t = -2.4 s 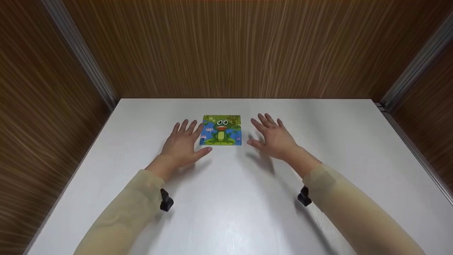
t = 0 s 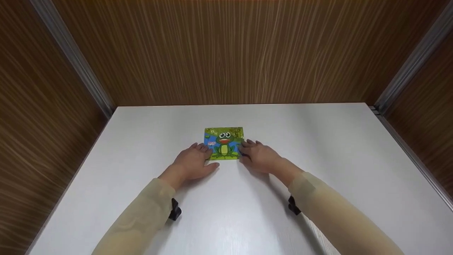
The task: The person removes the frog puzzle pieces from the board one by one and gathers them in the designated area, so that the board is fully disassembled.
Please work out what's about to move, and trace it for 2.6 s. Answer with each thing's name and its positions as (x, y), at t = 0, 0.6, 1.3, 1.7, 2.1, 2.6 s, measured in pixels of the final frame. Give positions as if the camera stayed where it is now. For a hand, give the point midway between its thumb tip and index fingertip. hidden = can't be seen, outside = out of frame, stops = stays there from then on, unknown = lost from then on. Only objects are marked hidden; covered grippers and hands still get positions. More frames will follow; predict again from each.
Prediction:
frog puzzle board: (224, 143) (232, 153) (242, 169) (245, 177) (248, 183) (250, 188)
left hand: (219, 155) (227, 167) (235, 185) (238, 197) (239, 204) (240, 207)
right hand: (244, 150) (255, 162) (267, 181) (272, 190) (275, 197) (276, 202)

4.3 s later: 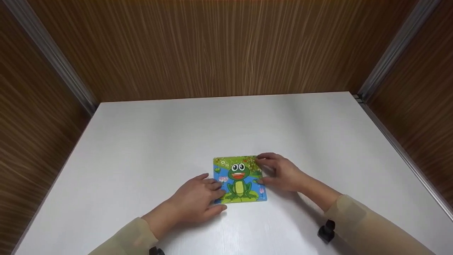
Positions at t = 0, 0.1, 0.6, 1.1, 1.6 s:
left hand: (229, 198) (229, 198) (235, 179) (250, 160) (255, 164)
right hand: (260, 170) (261, 172) (262, 174) (262, 180) (263, 182)

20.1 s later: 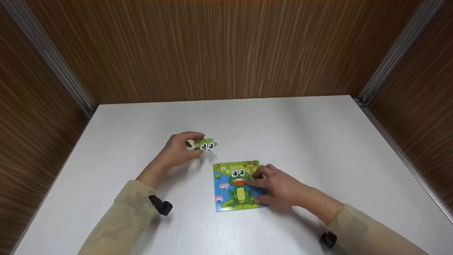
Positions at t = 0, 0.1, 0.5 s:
frog eyes puzzle piece: (206, 145) (200, 141) (185, 140)
left hand: (208, 143) (202, 139) (186, 137)

